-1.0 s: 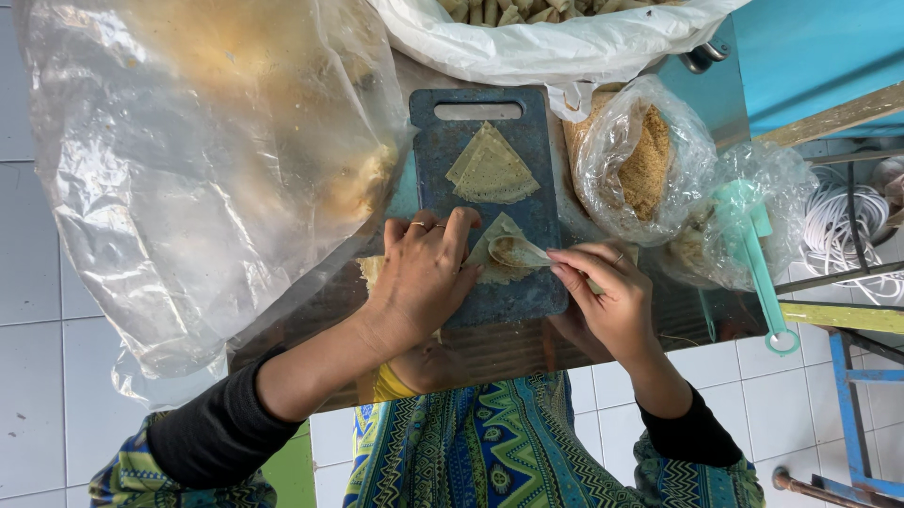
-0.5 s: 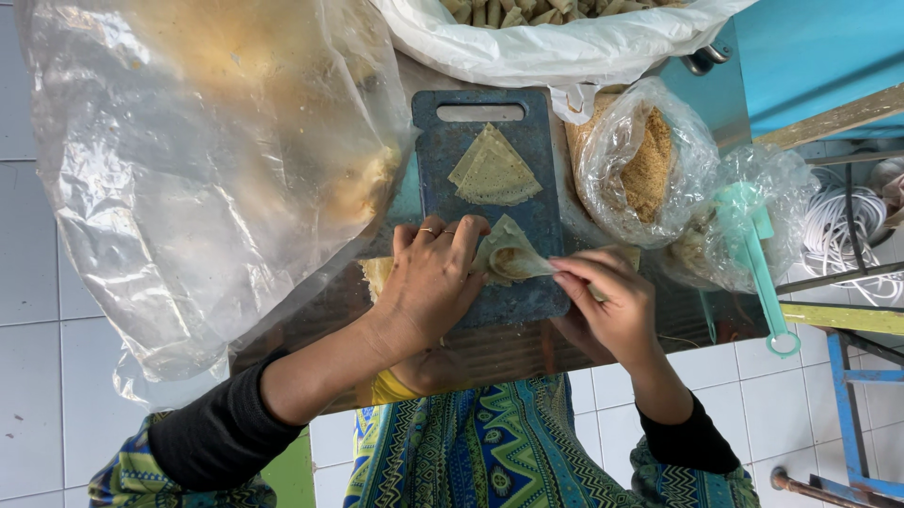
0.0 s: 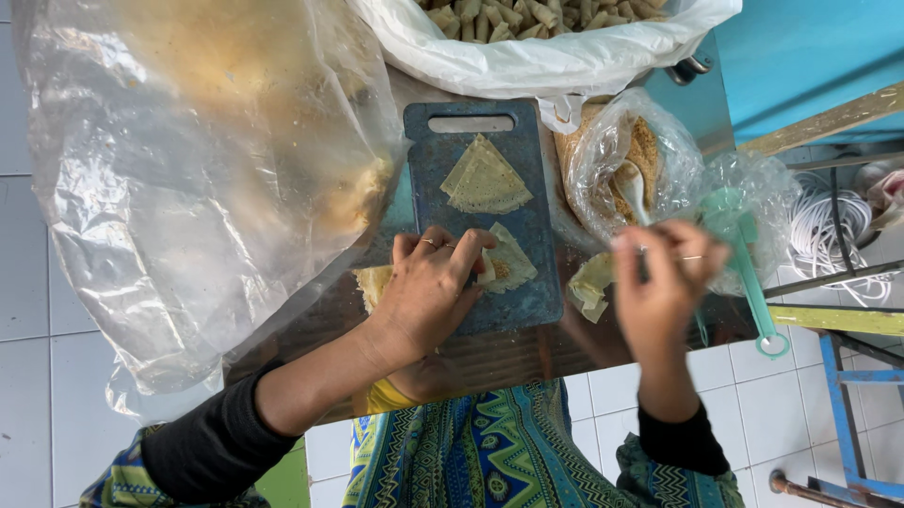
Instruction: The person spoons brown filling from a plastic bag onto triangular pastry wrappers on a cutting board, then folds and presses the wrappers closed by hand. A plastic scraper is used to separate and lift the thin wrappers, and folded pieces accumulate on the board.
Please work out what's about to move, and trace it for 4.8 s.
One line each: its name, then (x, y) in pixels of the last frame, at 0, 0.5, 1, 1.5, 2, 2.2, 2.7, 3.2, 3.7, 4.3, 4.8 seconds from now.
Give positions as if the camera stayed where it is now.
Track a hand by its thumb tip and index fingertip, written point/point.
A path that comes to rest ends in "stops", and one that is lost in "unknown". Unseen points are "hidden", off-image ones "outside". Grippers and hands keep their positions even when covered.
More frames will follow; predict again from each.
triangular pastry wrapper: (503, 260) (500, 260) (499, 261) (497, 255) (495, 258) (495, 259) (495, 256) (498, 247) (498, 228) outside hidden
left hand: (475, 289)/(491, 241) (473, 293)/(482, 278) (475, 284)/(483, 278) (476, 268)/(483, 255) (487, 269)/(478, 265) (484, 272)/(477, 263) (485, 263)/(477, 252) (484, 252)/(476, 237) (473, 215)/(470, 191) (448, 214)/(460, 171) (439, 224)/(460, 161)
right hand: (616, 239)/(626, 232) (519, 274)/(537, 263) (526, 270)/(528, 255) (511, 271)/(507, 255) (506, 271)/(512, 262) (506, 272)/(514, 261) (506, 265)/(514, 254) (512, 253)/(516, 238) (533, 248)/(512, 208) (593, 50)/(610, 39) (500, 193)/(499, 183)

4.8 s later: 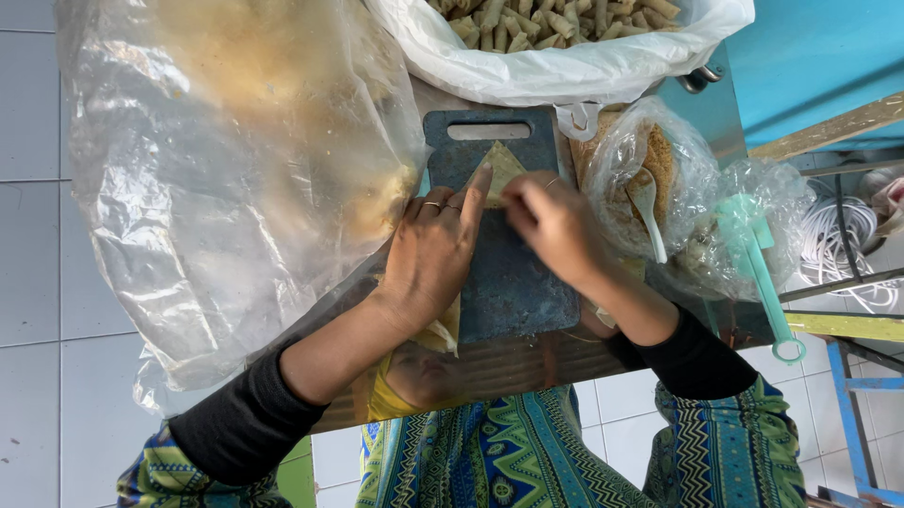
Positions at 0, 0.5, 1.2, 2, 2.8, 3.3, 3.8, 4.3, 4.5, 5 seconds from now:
white plastic spoon: (650, 219) (650, 219) (661, 197) (680, 197) (528, 268) (699, 192) (662, 208) stops
triangular pastry wrapper: (499, 172) (513, 252) (522, 255) (522, 255) (517, 260) (519, 263) (514, 261) (515, 266) (512, 265) (518, 271)
left hand: (457, 228)/(479, 166) (475, 234)/(496, 190) (503, 249)/(487, 243) (488, 252)/(481, 234) (487, 282)/(486, 237) (487, 289)/(497, 241) (479, 289)/(492, 270) (487, 283)/(491, 279) (488, 281)/(491, 279) (495, 293)/(496, 289)
right hand: (517, 198)/(517, 188) (561, 264)/(550, 244) (669, 219)/(674, 205) (705, 216)/(702, 205) (554, 314)/(572, 279) (722, 228)/(722, 214) (535, 282)/(551, 271) (526, 277)/(543, 264) (525, 285)/(537, 263) (530, 278)/(548, 258)

